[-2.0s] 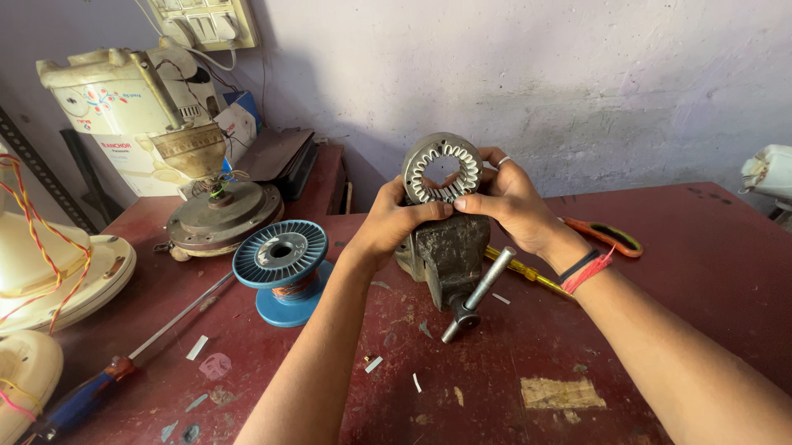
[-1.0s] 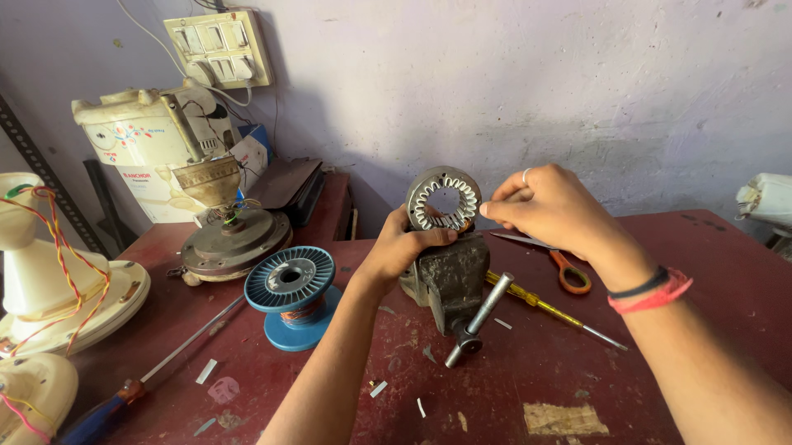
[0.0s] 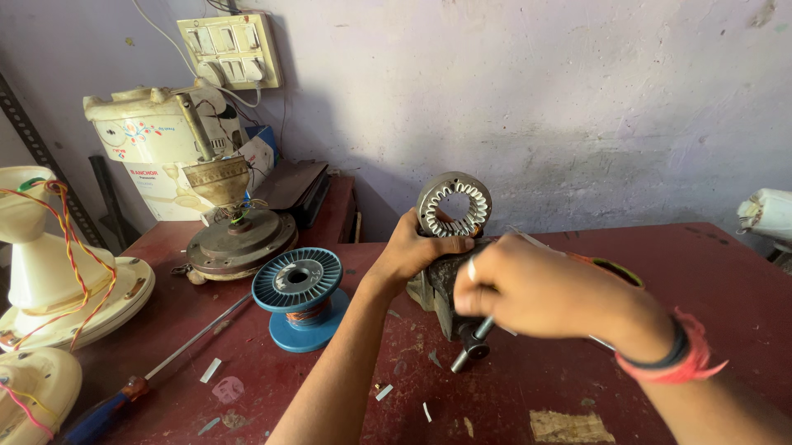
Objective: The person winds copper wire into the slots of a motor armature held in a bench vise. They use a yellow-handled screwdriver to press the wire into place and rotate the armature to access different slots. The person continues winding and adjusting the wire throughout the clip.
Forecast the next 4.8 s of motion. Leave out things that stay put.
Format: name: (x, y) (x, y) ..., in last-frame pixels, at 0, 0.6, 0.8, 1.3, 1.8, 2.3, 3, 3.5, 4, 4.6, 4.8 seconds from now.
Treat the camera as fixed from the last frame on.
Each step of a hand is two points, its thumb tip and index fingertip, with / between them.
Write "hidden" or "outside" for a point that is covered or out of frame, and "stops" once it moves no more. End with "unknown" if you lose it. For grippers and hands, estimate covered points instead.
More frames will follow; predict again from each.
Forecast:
thin copper wire strand: hidden hidden hidden hidden hidden (414, 432) (517, 333) (503, 304) (509, 279) hidden hidden
left hand: (468, 244)/(455, 219) (450, 229)/(448, 221) (456, 230)/(449, 223) (450, 235)/(448, 217) (454, 238)/(447, 221) (457, 240)/(447, 218) stops
right hand: (467, 304)/(463, 306) (471, 213)/(475, 207) (470, 214)/(473, 209) (475, 219)/(467, 208) (474, 221)/(464, 211) (478, 228)/(452, 206) (479, 218)/(472, 209) (475, 222)/(466, 211) (483, 217)/(477, 207) (470, 220)/(464, 211) (478, 218)/(474, 209)

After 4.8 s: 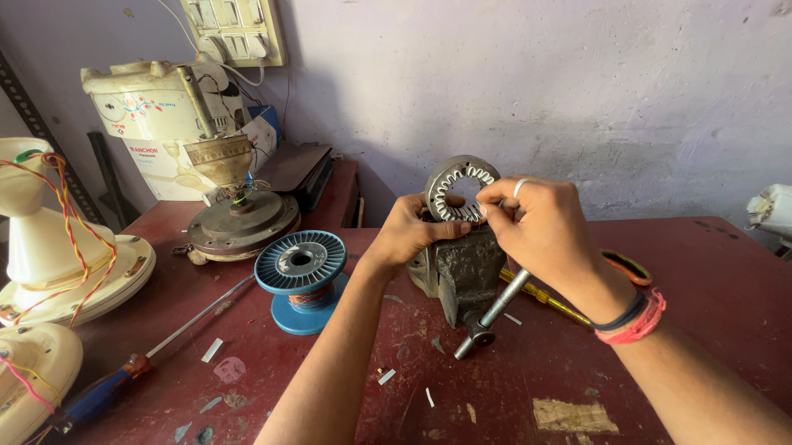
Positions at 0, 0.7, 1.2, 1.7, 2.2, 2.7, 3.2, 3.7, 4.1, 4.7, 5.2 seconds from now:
thin copper wire strand: hidden hidden (491, 224) (499, 242) (517, 305) (527, 316) (531, 322) hidden hidden hidden hidden
left hand: (468, 230)/(464, 206) (466, 229)/(458, 203) (465, 228)/(460, 203) (466, 228)/(464, 209) (466, 227)/(465, 209) (466, 229)/(463, 209) (465, 227)/(463, 210) (460, 230)/(464, 213) (457, 222)/(452, 187) (463, 226)/(457, 189) (462, 227)/(459, 202)
right hand: (486, 205)/(482, 196) (491, 233)/(499, 224) (495, 218)/(496, 218) (503, 242)/(514, 250) (517, 254)/(528, 259) (536, 269)/(543, 279) (517, 285)/(527, 284) (477, 219)/(476, 176) (473, 223)/(477, 187) stops

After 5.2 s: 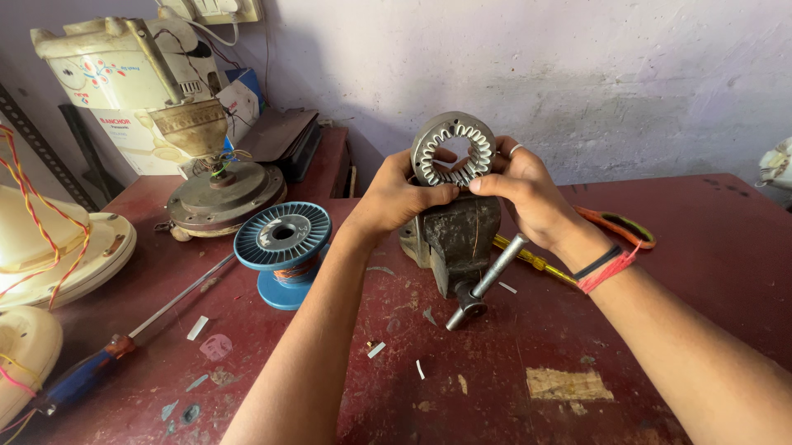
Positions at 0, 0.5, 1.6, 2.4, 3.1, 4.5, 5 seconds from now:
left hand: (456, 193)/(453, 166) (443, 197)/(449, 156) (456, 193)/(452, 166) (435, 183)/(450, 161) (436, 165)/(448, 160) (449, 198)/(450, 166) (450, 198)/(456, 170)
right hand: (474, 187)/(473, 149) (469, 189)/(472, 153) (469, 190)/(466, 156) (490, 196)/(501, 208) (477, 235)/(501, 241) stops

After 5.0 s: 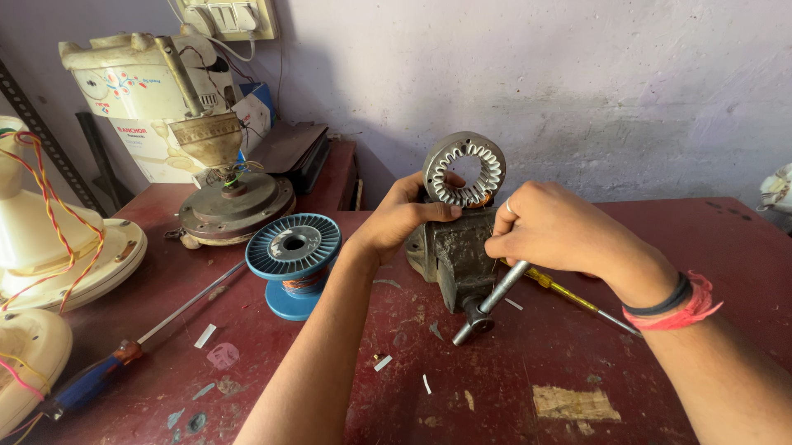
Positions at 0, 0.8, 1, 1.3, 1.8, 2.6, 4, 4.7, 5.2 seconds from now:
thin copper wire strand: (491, 268) (494, 268) (495, 268) (495, 270) (544, 310) (503, 238) (485, 251) (488, 264) (492, 261)
left hand: (457, 214)/(463, 187) (458, 211)/(462, 189) (460, 211)/(460, 187) (469, 209)/(458, 188) (476, 209)/(466, 195) (464, 182)/(468, 189) (468, 204)/(461, 173) (442, 195)/(460, 180) (462, 193)/(462, 179)
right hand: (488, 248)/(503, 254) (491, 247)/(505, 248) (493, 246)/(507, 248) (493, 250)/(508, 249) (501, 260)/(515, 256) (511, 183)/(509, 189) (494, 186)/(488, 174) (501, 188)/(478, 160) (494, 187)/(481, 165)

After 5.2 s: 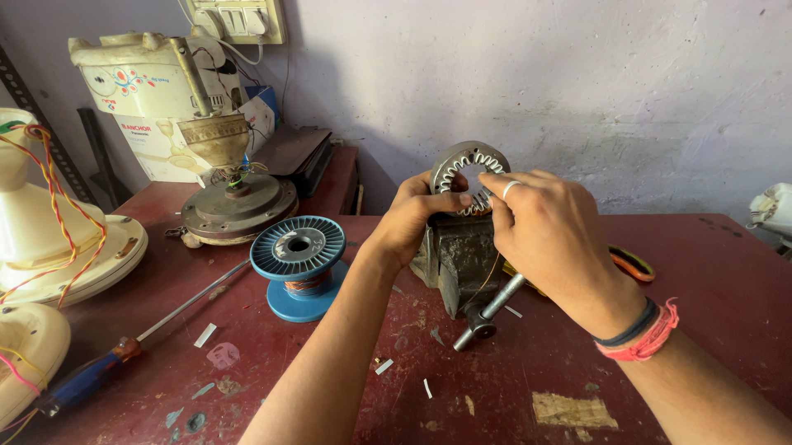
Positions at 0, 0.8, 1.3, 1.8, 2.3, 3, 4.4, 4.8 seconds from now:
thin copper wire strand: (493, 268) (496, 273) (498, 273) (502, 275) (508, 272) (523, 261) (498, 246) (497, 254)
left hand: (464, 201)/(464, 187) (468, 200)/(463, 191) (461, 203)/(467, 189) (456, 197)/(469, 188) (467, 205)/(472, 187) (411, 165)/(420, 139) (489, 206)/(470, 172) (485, 206)/(465, 173)
right hand: (496, 196)/(484, 174) (495, 198)/(479, 181) (498, 202)/(473, 179) (501, 202)/(474, 177) (501, 205)/(484, 186) (546, 169)/(535, 170) (492, 236)/(506, 237) (491, 244)/(511, 251)

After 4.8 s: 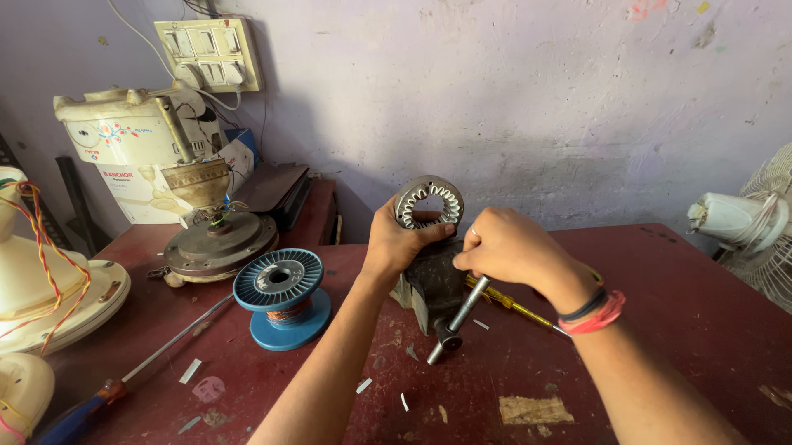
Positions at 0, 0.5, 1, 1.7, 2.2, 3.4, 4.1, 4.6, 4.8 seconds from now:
thin copper wire strand: (467, 273) (570, 365) (623, 350) (501, 356) (477, 365) stops
dark bench vise with steel handle: (434, 278) (434, 278) (434, 278) (434, 278) (434, 278) (434, 278) (435, 279) (426, 281) (414, 282)
left hand: (451, 229)/(432, 200) (452, 229)/(430, 197) (452, 230)/(432, 199) (453, 230)/(435, 201) (441, 234)/(432, 201) (430, 241)/(429, 212) (426, 240)/(424, 216) (426, 242)/(427, 212) (419, 243)/(425, 216)
right hand: (460, 264)/(479, 269) (560, 309)/(568, 312) (653, 366)/(657, 368) outside/(620, 425) (549, 241)/(542, 197) (492, 313)/(475, 289) (498, 252)/(489, 253) (444, 267)/(467, 275) (418, 272)/(447, 282)

